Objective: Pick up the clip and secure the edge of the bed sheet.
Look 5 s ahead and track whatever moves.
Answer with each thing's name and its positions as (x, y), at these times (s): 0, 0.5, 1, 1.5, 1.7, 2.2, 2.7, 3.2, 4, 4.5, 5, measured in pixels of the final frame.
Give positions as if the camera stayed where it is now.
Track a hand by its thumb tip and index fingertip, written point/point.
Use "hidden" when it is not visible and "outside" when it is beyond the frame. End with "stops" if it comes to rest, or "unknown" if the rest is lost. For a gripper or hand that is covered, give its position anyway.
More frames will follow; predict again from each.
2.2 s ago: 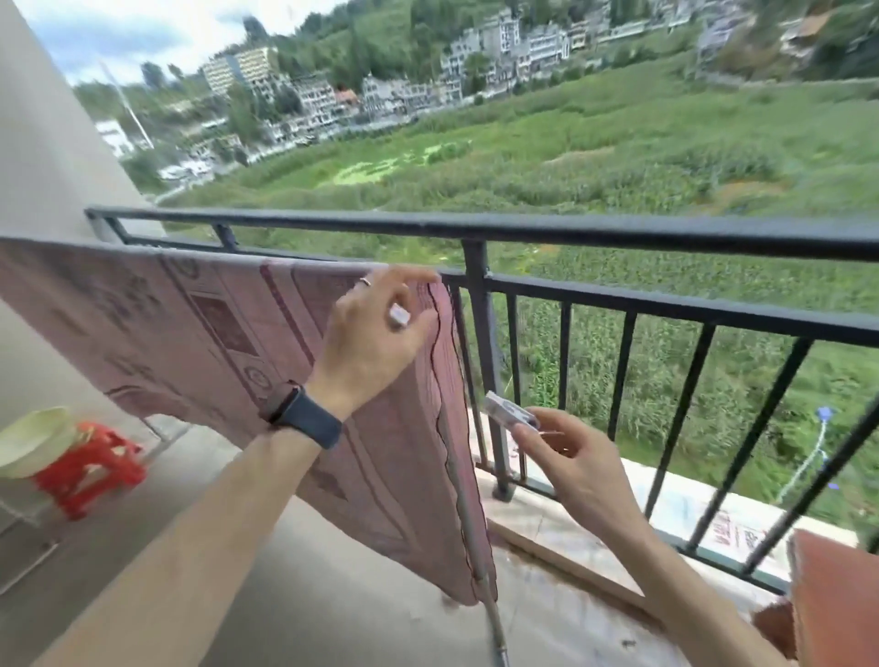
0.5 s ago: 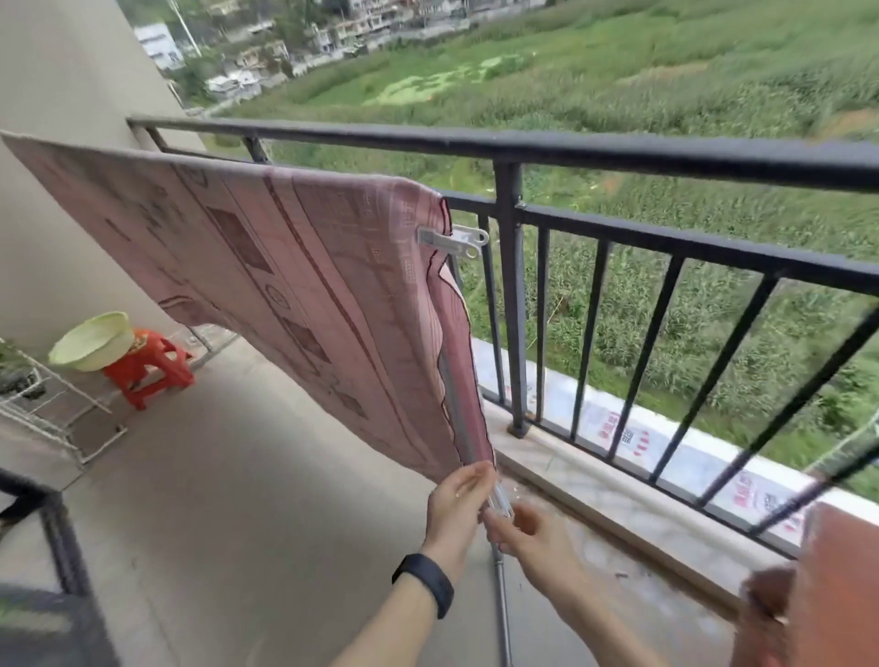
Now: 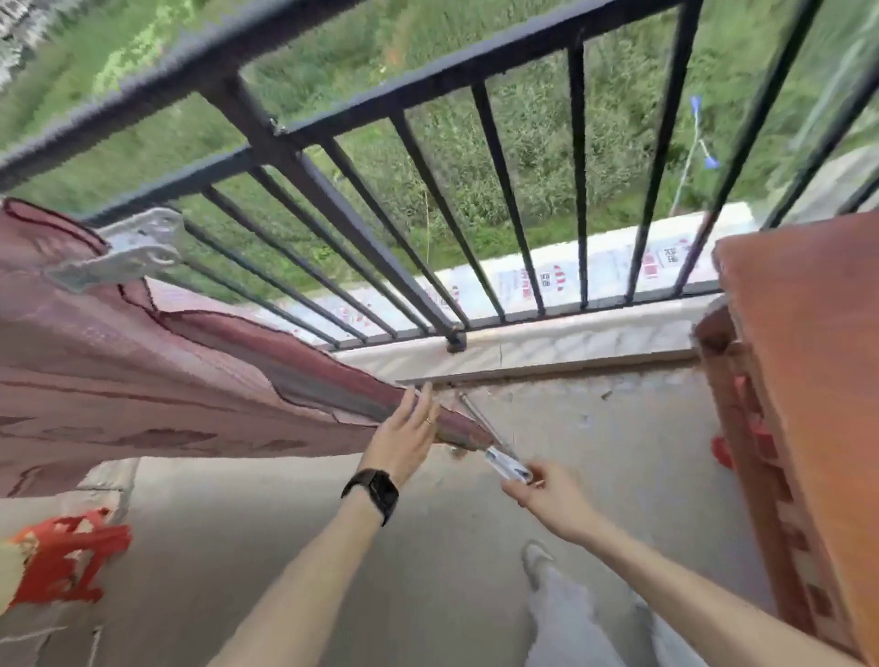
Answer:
gray plastic clip: (508, 465) (488, 443) (498, 458) (517, 455) (503, 442) (511, 428) (499, 436) (498, 432) (516, 437) (501, 437) (490, 442)
pink patterned bed sheet: (179, 385) (242, 390) (262, 397) (323, 416) (301, 428) (336, 445) (357, 434) (362, 445) (373, 443) (371, 445) (364, 436)
left hand: (423, 432)/(441, 404) (454, 422)/(429, 402) (445, 455)/(451, 416) (472, 432)/(461, 427) (463, 433)/(456, 432) (479, 433)/(479, 434) (490, 436)/(479, 433) (487, 432)/(486, 432) (485, 430)/(485, 435) (481, 431)/(483, 435) (507, 456)/(508, 448)
right hand: (501, 484)/(505, 490) (467, 446)/(465, 452) (459, 453)/(467, 452) (496, 449)/(494, 458) (484, 432)/(482, 443) (486, 444)/(489, 434) (489, 455)/(501, 435) (493, 443)/(501, 438) (516, 446)/(520, 433) (515, 435)/(511, 433) (553, 463)/(548, 447)

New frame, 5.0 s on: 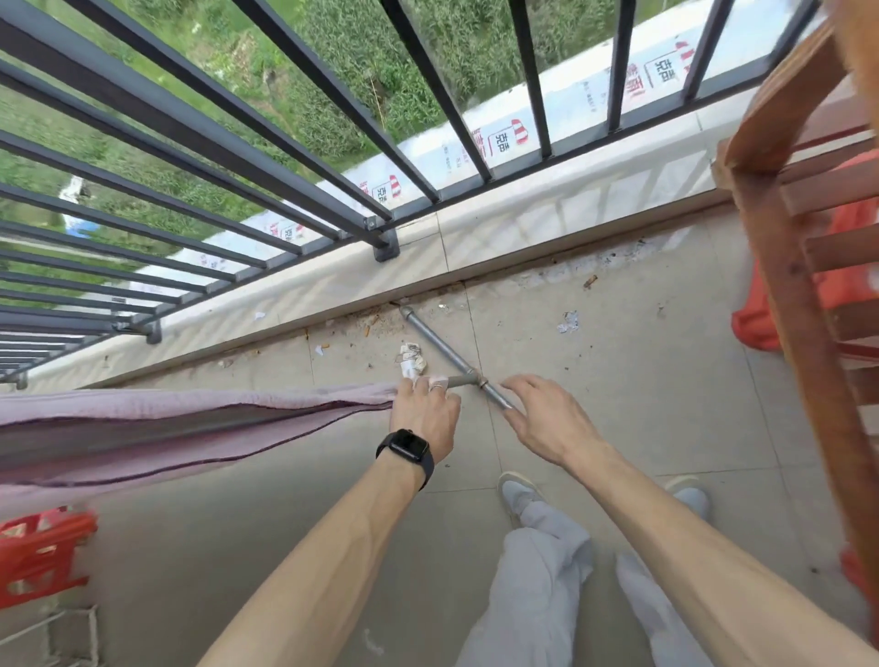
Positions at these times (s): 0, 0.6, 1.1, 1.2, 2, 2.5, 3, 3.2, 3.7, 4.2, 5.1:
pink patterned bed sheet: (179, 433) outside stops
left hand: (439, 411)/(444, 396) outside unknown

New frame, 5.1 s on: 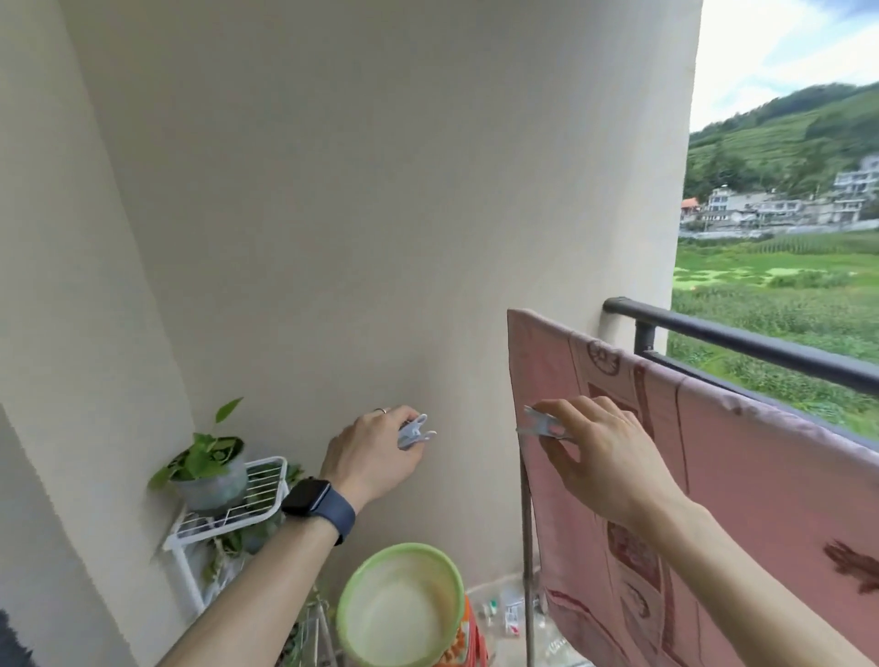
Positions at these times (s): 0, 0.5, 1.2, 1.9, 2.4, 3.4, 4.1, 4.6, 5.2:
gray plastic clip: (415, 433) (445, 363) (495, 345) (487, 408) (475, 431) (474, 459) (491, 412) (496, 328) (496, 317)
gray plastic clip: (544, 424) (527, 338) (519, 298) (515, 309) (512, 310) (514, 320) (521, 308) (537, 295) (522, 287)
pink patterned bed sheet: (700, 488) (700, 488) (586, 428) (605, 451) (558, 436) (611, 487) (598, 472) (575, 421) (567, 406)
left hand: (426, 430)/(420, 418) (447, 364)/(450, 364) (513, 355)/(504, 354) (503, 404)/(503, 414) (476, 440)/(479, 439) (479, 466)/(475, 464) (499, 423)/(502, 419) (512, 333)/(515, 333) (512, 310)/(517, 313)
right hand: (541, 443)/(532, 409) (524, 347)/(524, 329) (509, 312)/(513, 301) (512, 307)/(507, 306) (505, 304)/(509, 307) (506, 313)/(509, 316) (512, 305)/(510, 306) (510, 310)/(519, 300) (495, 284)/(508, 294)

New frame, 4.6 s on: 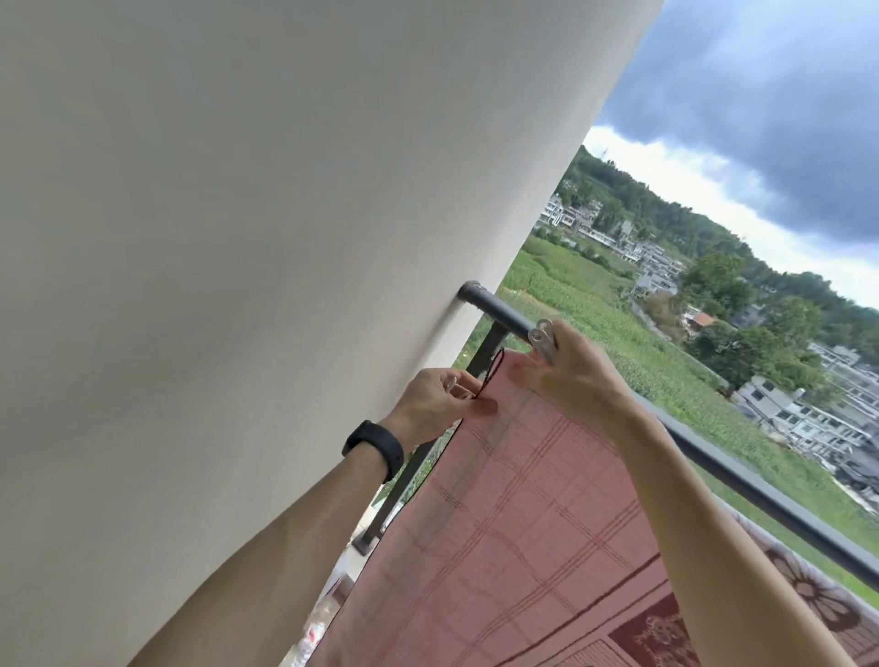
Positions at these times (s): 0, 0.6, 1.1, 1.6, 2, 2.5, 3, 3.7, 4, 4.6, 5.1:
gray plastic clip: (455, 386) (467, 366) (465, 366) (434, 371) (389, 526) (353, 619) (320, 534) hidden hidden hidden hidden
gray plastic clip: (544, 340) (528, 318) (500, 330) (506, 364) (495, 362) (495, 362) (495, 362) hidden hidden hidden hidden
pink patterned bed sheet: (543, 550) (524, 517) (526, 520) (517, 552) (517, 552) (517, 552) (517, 552) (517, 552) (510, 552) (478, 564) (486, 594)
left hand: (494, 407)/(483, 398) (505, 362)/(502, 363) (503, 357)/(504, 360) (459, 360)/(462, 368) (386, 503)/(392, 494) (339, 638)/(345, 611) (317, 548)/(316, 549) (373, 544)/(383, 522) (386, 578)/(392, 569) (373, 546)/(373, 561) (346, 604)/(369, 573)
right hand: (506, 364)/(527, 348) (500, 305)/(521, 337) (468, 292)/(477, 296) (458, 354)/(487, 316) (382, 554)/(395, 541) (361, 629)/(360, 631) (394, 580)/(393, 539) (405, 567)/(405, 531) (406, 571)/(404, 528) (373, 541)/(372, 516) (397, 576)/(389, 571)

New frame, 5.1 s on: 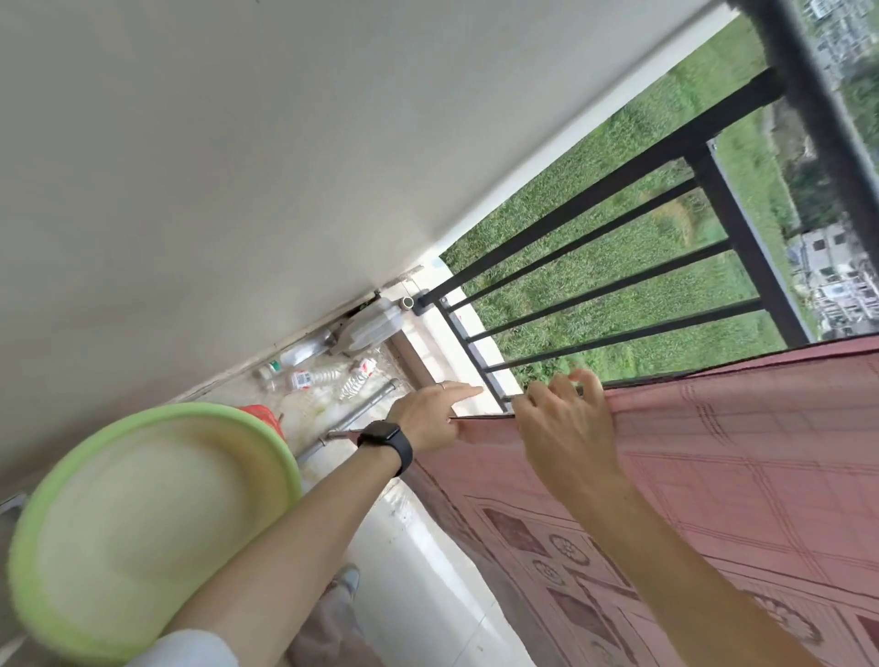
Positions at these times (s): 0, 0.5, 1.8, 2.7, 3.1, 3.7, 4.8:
gray plastic clip: hidden hidden hidden hidden hidden (378, 422) (397, 410)
pink patterned bed sheet: (673, 509) (642, 487) (597, 486) (550, 486) (543, 477) (523, 488) (522, 486)
left hand: (453, 423)/(480, 396) (469, 412)/(463, 417) (427, 420)/(422, 421) (403, 420)/(403, 421) (399, 426)/(393, 426) (382, 411)/(377, 402) (413, 421)/(405, 381)
right hand: (539, 434)/(531, 427) (482, 401)/(484, 396) (446, 426)/(455, 422) (449, 420)/(443, 425) (427, 403)/(427, 406) (443, 427)/(437, 429) (428, 422)/(421, 417)

